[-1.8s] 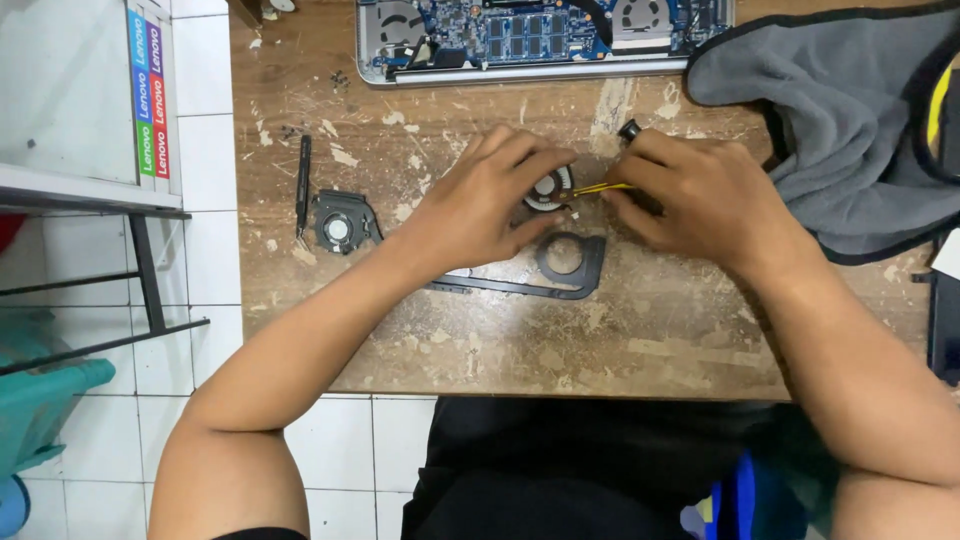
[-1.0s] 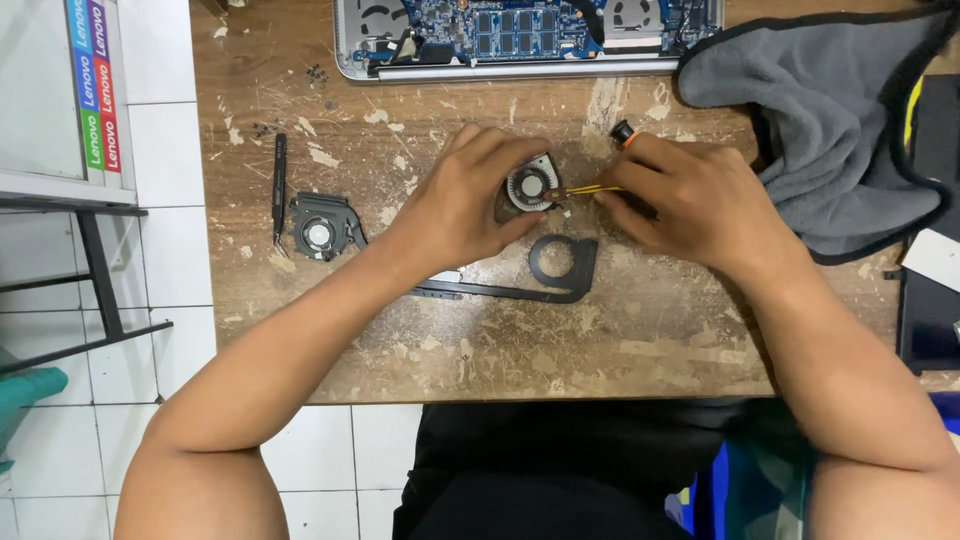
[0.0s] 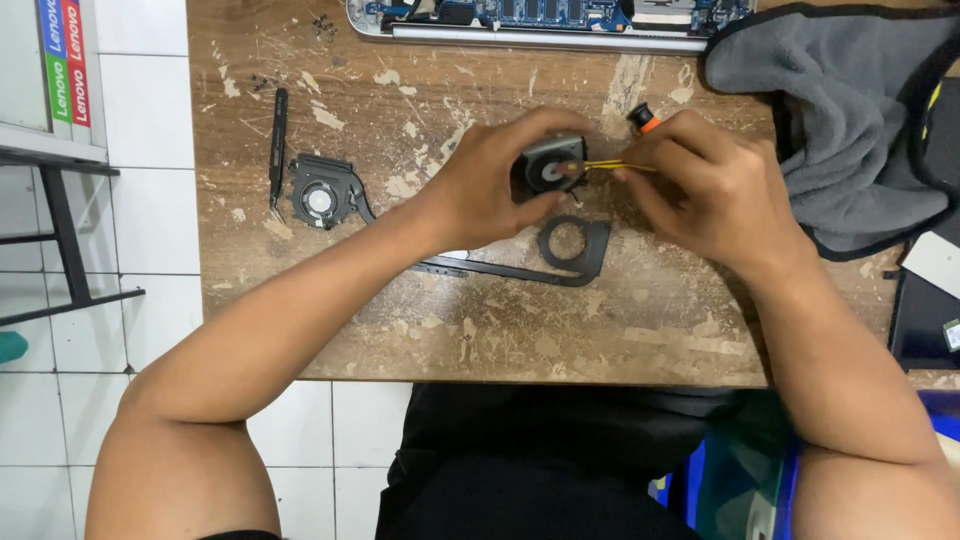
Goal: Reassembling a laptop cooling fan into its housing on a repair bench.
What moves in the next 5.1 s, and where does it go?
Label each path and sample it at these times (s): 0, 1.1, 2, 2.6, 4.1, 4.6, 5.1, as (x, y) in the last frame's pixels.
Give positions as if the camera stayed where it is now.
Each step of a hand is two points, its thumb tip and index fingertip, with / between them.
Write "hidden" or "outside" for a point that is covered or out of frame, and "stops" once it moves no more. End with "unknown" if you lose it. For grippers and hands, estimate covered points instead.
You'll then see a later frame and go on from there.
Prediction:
small silver and black cooling fan: (552, 166) (568, 153) stops
small yellow-handled brush: (612, 165) (604, 163) (610, 151) (604, 161) (618, 143) (604, 161) (608, 161)
left hand: (562, 205)/(591, 134) (560, 195)/(583, 130) (559, 183)/(586, 125) (550, 167)/(587, 114) (547, 159)/(584, 113) (540, 166)/(586, 118) (540, 166)/(584, 119)
right hand: (623, 167)/(636, 162) (612, 168)/(629, 168) (617, 153)/(633, 157) (613, 165)/(625, 166) (629, 148)/(642, 150) (614, 164)/(622, 170) (623, 166)/(628, 172)

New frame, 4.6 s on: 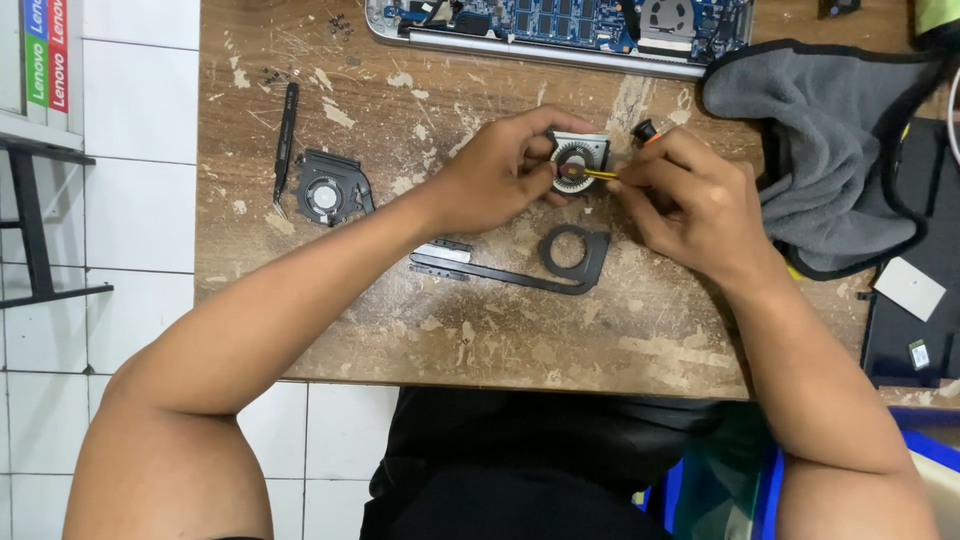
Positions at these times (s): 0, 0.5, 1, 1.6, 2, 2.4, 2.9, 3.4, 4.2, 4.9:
small yellow-handled brush: (606, 175) (610, 176) (618, 165) (617, 175) (610, 184) (619, 164) (628, 158) (623, 161) (628, 159) (628, 167)
left hand: (547, 176)/(593, 133) (546, 176)/(591, 134) (545, 177)/(588, 137) (544, 169)/(585, 132) (545, 173)/(586, 139) (545, 174)/(587, 143) (545, 181)/(590, 142) (550, 184)/(596, 127) (574, 175)/(586, 109) (580, 192)/(602, 124)
right hand: (615, 179)/(623, 185) (624, 181)/(628, 188) (630, 171)/(635, 177) (629, 182)/(638, 186) (620, 189)/(628, 193) (629, 171)/(637, 177) (630, 165)/(633, 163) (626, 168)/(628, 167) (629, 170)/(645, 174) (625, 169)/(634, 176)

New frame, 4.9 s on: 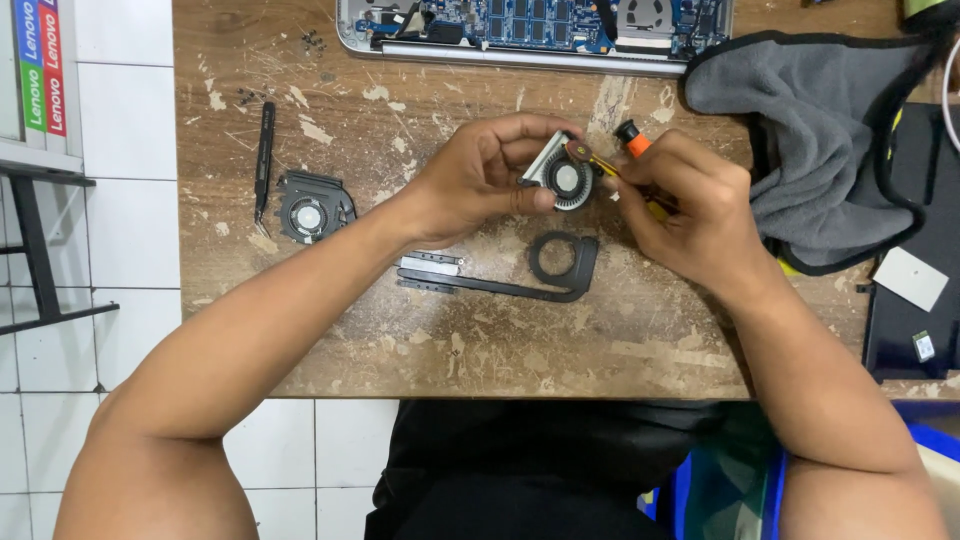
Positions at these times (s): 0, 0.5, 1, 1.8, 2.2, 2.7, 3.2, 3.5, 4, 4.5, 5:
small silver and black cooling fan: (562, 174) (555, 155) (548, 152) (559, 163) (562, 166) (557, 177) (555, 180) (554, 174) (558, 160) (554, 152) (558, 149)
small yellow-handled brush: (609, 171) (603, 173) (595, 186) (599, 179) (603, 177) (602, 179) (601, 180) (605, 178) (607, 176) (602, 178) (604, 166)
left hand: (558, 200)/(579, 129) (560, 193)/(545, 124) (562, 188)/(521, 133) (571, 208)/(534, 141) (554, 190)/(572, 118) (545, 152)/(590, 169) (530, 136)/(584, 192) (534, 145)/(587, 160) (554, 195)/(552, 116) (559, 191)/(536, 108) (528, 152)/(553, 96)
right hand: (606, 173)/(616, 179) (601, 184)/(619, 191) (589, 195)/(604, 215) (596, 187)/(613, 207) (595, 188)/(621, 202) (597, 183)/(610, 189) (596, 184)/(609, 190) (599, 180)/(614, 188) (598, 188)/(618, 195) (597, 188)/(617, 200) (600, 177)/(622, 183)

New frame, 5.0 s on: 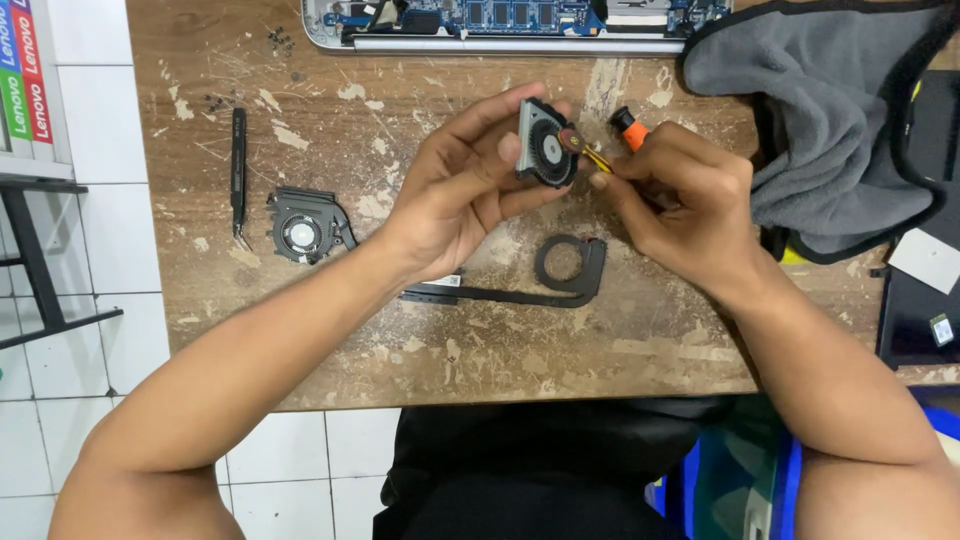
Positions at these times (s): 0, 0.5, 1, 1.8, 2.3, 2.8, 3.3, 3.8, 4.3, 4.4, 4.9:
small silver and black cooling fan: (547, 147) (551, 161) (549, 170) (543, 167) (535, 159) (544, 162) (556, 170) (564, 182) (556, 173) (554, 171) (545, 164)
small yellow-handled brush: (598, 162) (604, 166) (598, 179) (585, 203) (581, 214) (586, 193) (599, 183) (602, 176) (601, 176) (601, 175) (589, 193)
left hand: (514, 153)/(540, 89) (527, 182)/(559, 114) (550, 216)/(545, 126) (554, 215)/(526, 147) (551, 201)/(522, 149) (551, 202)/(528, 142) (548, 208)/(549, 122) (546, 198)/(572, 137) (544, 203)/(558, 122) (543, 203)/(553, 121) (551, 211)/(531, 129)
right hand: (594, 173)/(618, 179) (593, 177)/(623, 183) (594, 190)/(620, 203) (571, 214)/(600, 230) (568, 223)/(596, 236) (577, 204)/(602, 217) (594, 189)/(624, 210) (607, 180)/(624, 197) (597, 179)/(624, 199) (595, 183)/(622, 203) (575, 206)/(603, 219)

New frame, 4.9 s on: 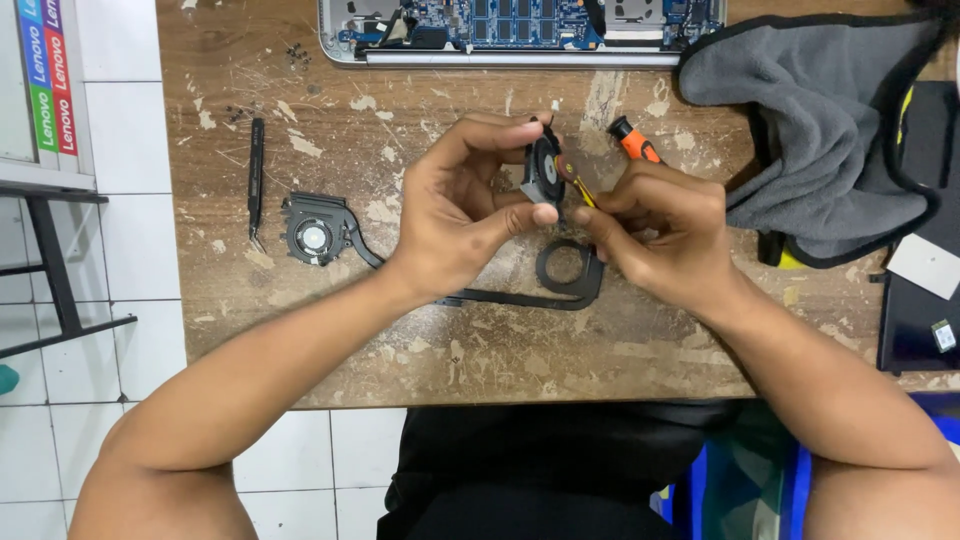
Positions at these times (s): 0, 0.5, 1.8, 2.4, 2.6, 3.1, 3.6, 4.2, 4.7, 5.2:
small silver and black cooling fan: (545, 168) (540, 168) (562, 188) (551, 192) (550, 194) (557, 187) (553, 180) (554, 173) (549, 167) (552, 154)
small yellow-handled brush: (588, 197) (584, 224) (600, 187) (594, 191) (593, 193) (594, 188) (592, 183) (590, 217) (583, 219) (581, 244)
left hand: (551, 213)/(530, 136) (546, 201)/(529, 158) (546, 207)/(568, 141) (534, 162)/(583, 167) (531, 156)/(580, 181) (543, 183)/(566, 129) (548, 188)/(553, 123) (564, 209)/(550, 144) (559, 198)/(559, 149) (557, 191)/(571, 172)
right hand: (574, 209)/(601, 222) (570, 234)/(599, 245) (592, 193)/(622, 212) (594, 189)/(603, 202) (596, 191)/(603, 202) (593, 189)/(605, 202) (594, 190)/(603, 201) (573, 208)/(586, 220) (570, 213)/(581, 215) (569, 227)/(569, 227)

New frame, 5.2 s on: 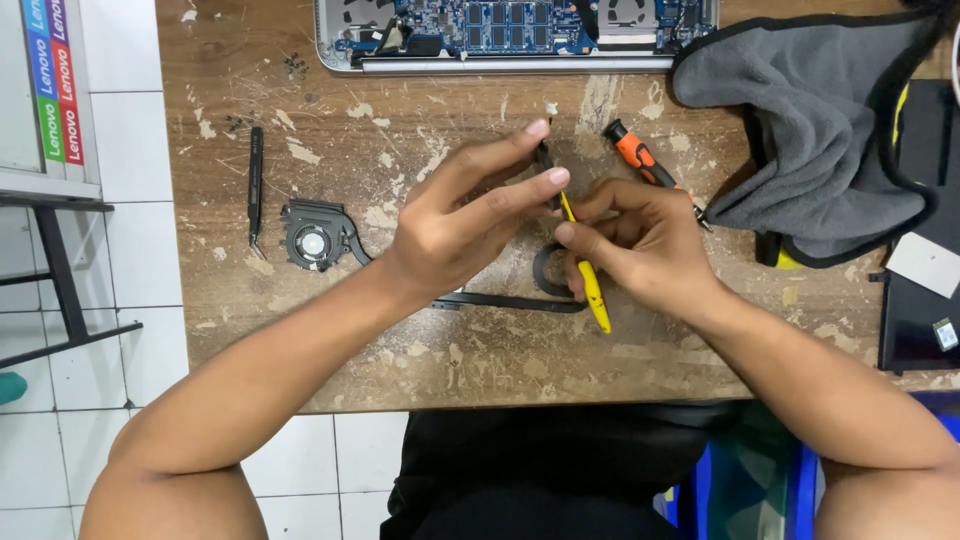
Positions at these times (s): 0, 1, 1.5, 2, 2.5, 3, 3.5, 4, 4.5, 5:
small silver and black cooling fan: (546, 159) (551, 183) (545, 190) (549, 190) (545, 185) (549, 168) (543, 168) (552, 168) (546, 178) (552, 171)
small yellow-handled brush: (578, 247) (585, 244) (586, 202) (586, 224) (578, 240) (582, 265) (591, 262) (579, 263) (574, 255) (580, 263)
left hand: (552, 196)/(565, 177) (554, 211)/(545, 169) (537, 190)/(545, 156) (550, 232)/(537, 167) (553, 224)/(540, 177) (537, 193)/(567, 179) (501, 167)/(572, 182) (552, 208)/(560, 174) (547, 202)/(552, 163) (548, 207)/(565, 180)
right hand: (565, 231)/(566, 231) (562, 233)/(579, 240) (571, 215)/(595, 222) (569, 229)/(597, 238) (557, 243)/(585, 245) (557, 246)/(578, 244) (567, 244)/(578, 239) (556, 250)/(575, 245) (551, 244)/(571, 246) (558, 249)/(581, 241)

